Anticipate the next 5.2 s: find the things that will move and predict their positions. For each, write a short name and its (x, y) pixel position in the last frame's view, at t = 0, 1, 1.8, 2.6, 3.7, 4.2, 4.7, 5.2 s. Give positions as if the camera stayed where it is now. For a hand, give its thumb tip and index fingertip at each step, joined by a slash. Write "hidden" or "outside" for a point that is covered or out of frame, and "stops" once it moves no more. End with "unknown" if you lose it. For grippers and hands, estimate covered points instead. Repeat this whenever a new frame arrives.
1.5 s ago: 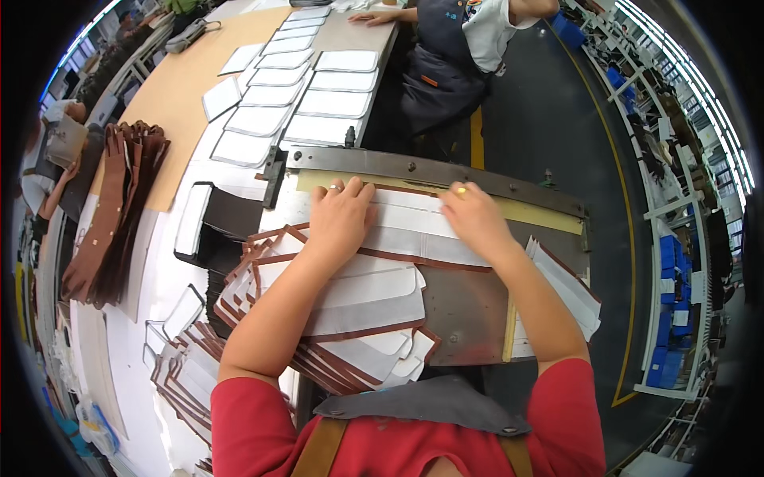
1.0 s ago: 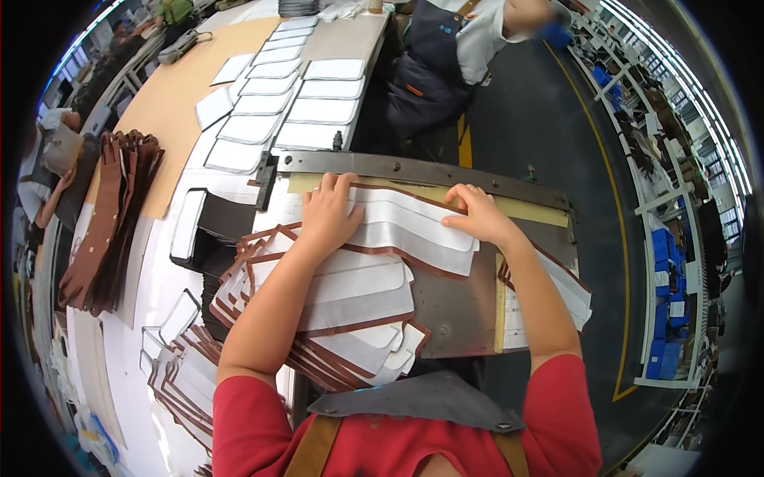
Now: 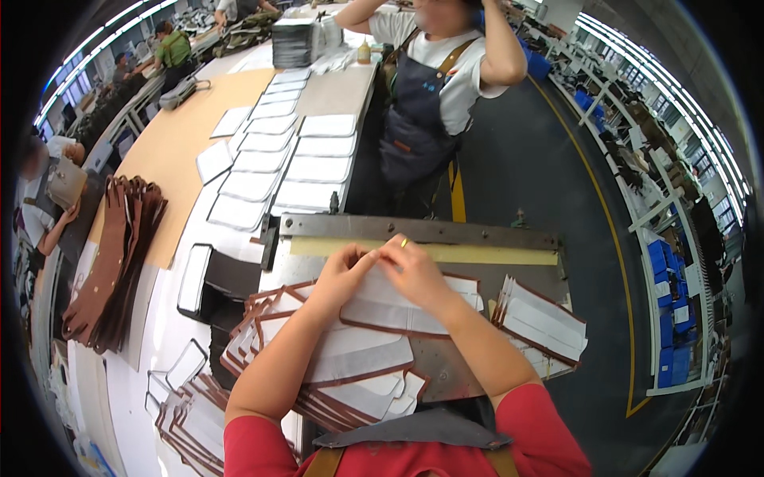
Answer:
left hand: (373, 257)/(376, 261) (367, 258)/(364, 265) (374, 257)/(371, 254) (367, 253)/(369, 245) (359, 263)/(362, 254) stops

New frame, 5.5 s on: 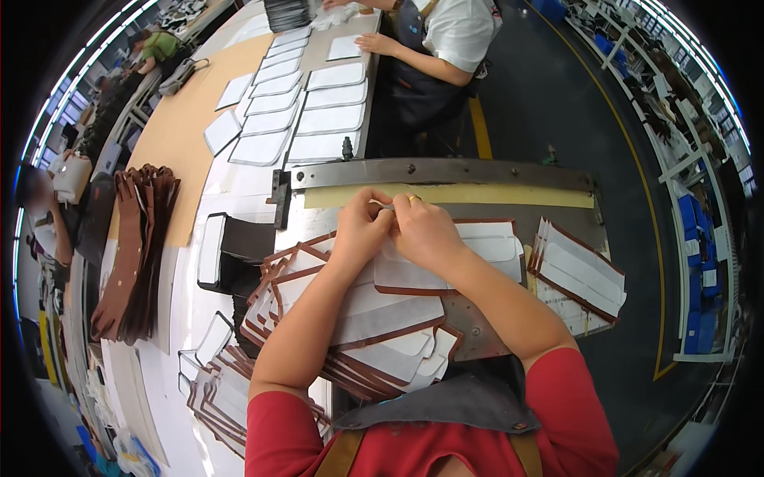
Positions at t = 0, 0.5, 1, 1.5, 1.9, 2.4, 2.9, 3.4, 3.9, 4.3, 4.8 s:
white panel with brown leather edging: (445, 256) (427, 242) (454, 220) (426, 207) (428, 215) (428, 211) (429, 216) (436, 223) (437, 226) (421, 226) (438, 226)
left hand: (386, 211)/(385, 204) (379, 194)/(380, 193) (364, 174)/(352, 146) (391, 224)/(394, 205) (396, 226)/(399, 204) (408, 225)/(408, 197) (409, 229)/(409, 201) (404, 228)/(413, 208) (400, 224)/(388, 191) (396, 220)/(374, 189) (378, 216)/(363, 191)
right hand: (395, 225)/(401, 212) (424, 251)/(430, 251) (459, 164)/(459, 159) (476, 234)/(481, 253) (465, 221)/(465, 204) (468, 214)/(463, 191) (466, 221)/(460, 201) (441, 210)/(440, 197) (412, 208)/(403, 195) (456, 212)/(445, 201) (507, 218)/(516, 221)

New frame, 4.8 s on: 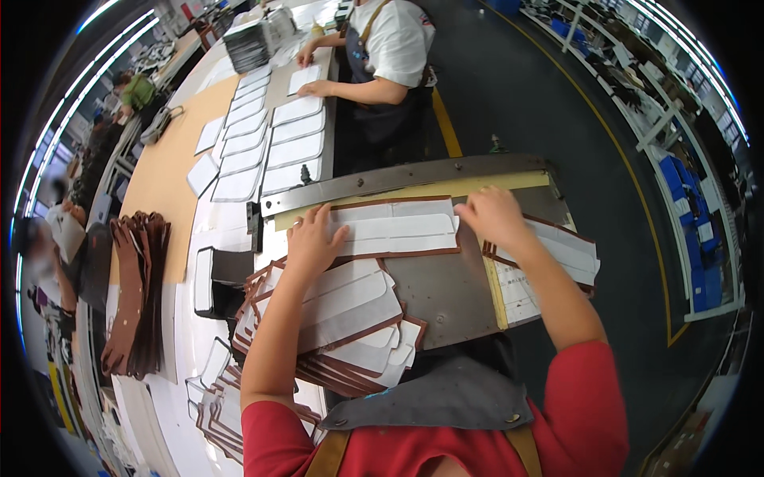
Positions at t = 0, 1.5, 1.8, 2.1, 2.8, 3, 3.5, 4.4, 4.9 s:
white panel with brown leather edging: (392, 228) (547, 252) (545, 249) (546, 248) (546, 241) stops
white panel with brown leather edging: (339, 308) (363, 297) (381, 246) (379, 243) (378, 225) (378, 221) (379, 218) (378, 220) (384, 228)
left hand: (343, 229)/(327, 209) (361, 256)/(363, 242) (367, 257)/(365, 220) (376, 276)/(378, 241) (353, 236)/(341, 215) (353, 228)/(343, 208) (354, 225)/(347, 203) (344, 229)/(344, 215) (340, 226)/(330, 207)
right hand: (463, 211)/(473, 213) (402, 249)/(400, 242) (515, 260)/(515, 236) (549, 248)/(546, 236) (417, 214)/(419, 188) (421, 213)/(423, 187) (428, 209)/(419, 188) (427, 220)/(412, 200) (348, 217)/(339, 208)

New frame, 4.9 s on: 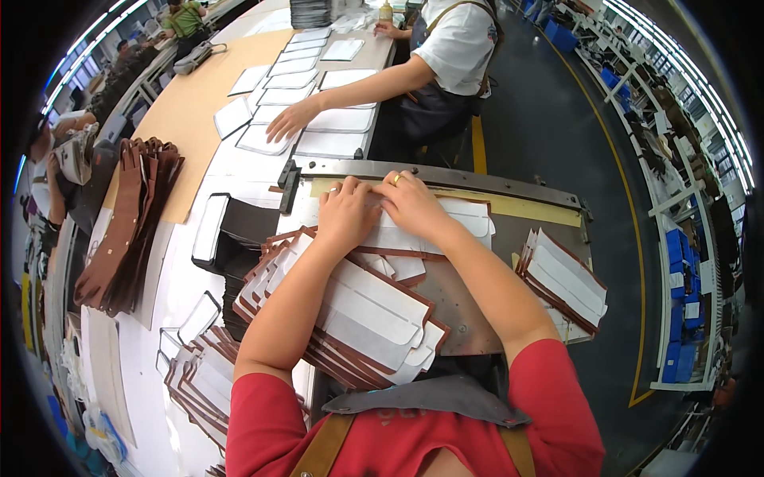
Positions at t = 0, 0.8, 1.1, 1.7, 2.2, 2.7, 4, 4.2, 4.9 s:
white panel with brown leather edging: (424, 224) (419, 242) (417, 246) (472, 154) (407, 216) (415, 213) (407, 211) (393, 212) (461, 216)
left hand: (373, 210)/(368, 189) (372, 205)/(356, 178) (380, 204)/(367, 183) (376, 176)/(354, 142) (388, 219)/(388, 199) unknown
right hand: (385, 203)/(378, 192) (427, 218)/(431, 207) (429, 225)/(429, 218) (496, 174)/(491, 175) (452, 217)/(451, 207) (457, 220)/(456, 199) (392, 197)/(380, 188) (434, 198)/(425, 192) (528, 223)/(533, 226)

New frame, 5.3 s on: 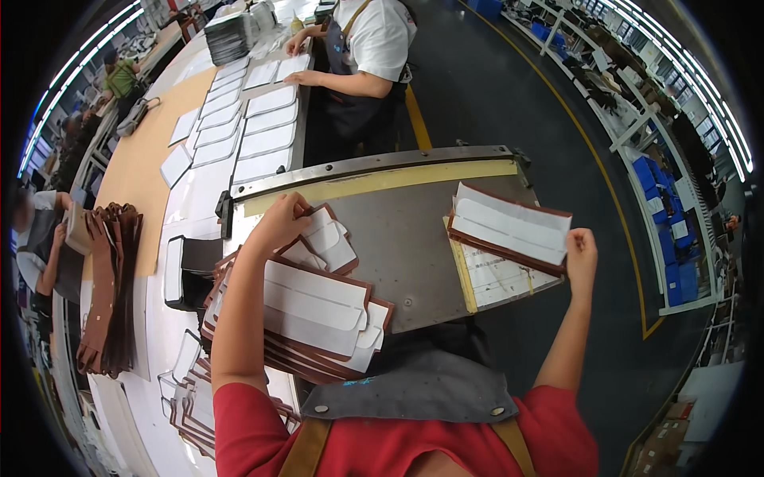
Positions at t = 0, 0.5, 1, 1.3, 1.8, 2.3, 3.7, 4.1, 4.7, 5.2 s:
white panel with brown leather edging: (325, 233) (322, 233) (339, 216) (350, 196) (353, 207) (354, 205) (358, 219) (356, 217) (359, 155) (341, 214)
left hand: (307, 222)/(304, 211) (302, 211)/(303, 205) (272, 182)/(274, 182) (301, 208)/(299, 194) (315, 218)/(309, 199) (317, 215)/(312, 193) (310, 216)/(308, 203) (308, 216)/(308, 198) (290, 181)/(266, 157) (323, 208)/(324, 200)
right hand: (572, 233)/(573, 231) (331, 210)/(334, 195) (393, 171)/(388, 168) (406, 162)/(407, 158) (403, 197)/(401, 179) (403, 196)/(402, 177) (404, 192)/(390, 186) (365, 199)/(366, 188) (384, 157)/(382, 156) (358, 199)/(360, 189)

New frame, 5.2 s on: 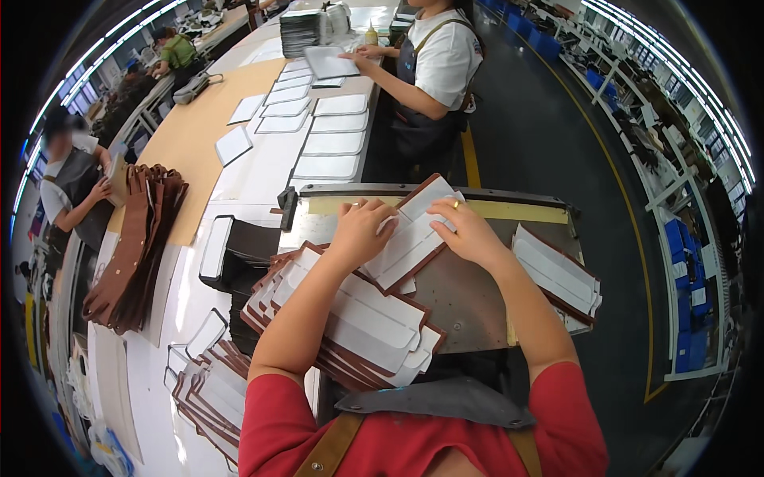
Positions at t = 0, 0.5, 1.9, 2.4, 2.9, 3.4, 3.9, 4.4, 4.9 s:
white panel with brown leather edging: (409, 234) (425, 226) (427, 227) (428, 231) (428, 236) (427, 232) (559, 270) stops
left hand: (392, 224)/(394, 216) (394, 236)/(392, 214) (399, 237)/(398, 215) (387, 229)/(380, 199) (387, 230)/(377, 207) (384, 227)/(371, 204) (383, 252)/(378, 245) (388, 262)/(386, 249) (360, 283)/(362, 275)
right hand: (431, 223)/(433, 214) (448, 234)/(458, 222) (465, 232)/(460, 214) (403, 216)/(399, 201) (455, 223)/(447, 217) (483, 234)/(490, 234) (609, 288)/(609, 292) (569, 224)/(568, 219) (443, 300)/(442, 288)

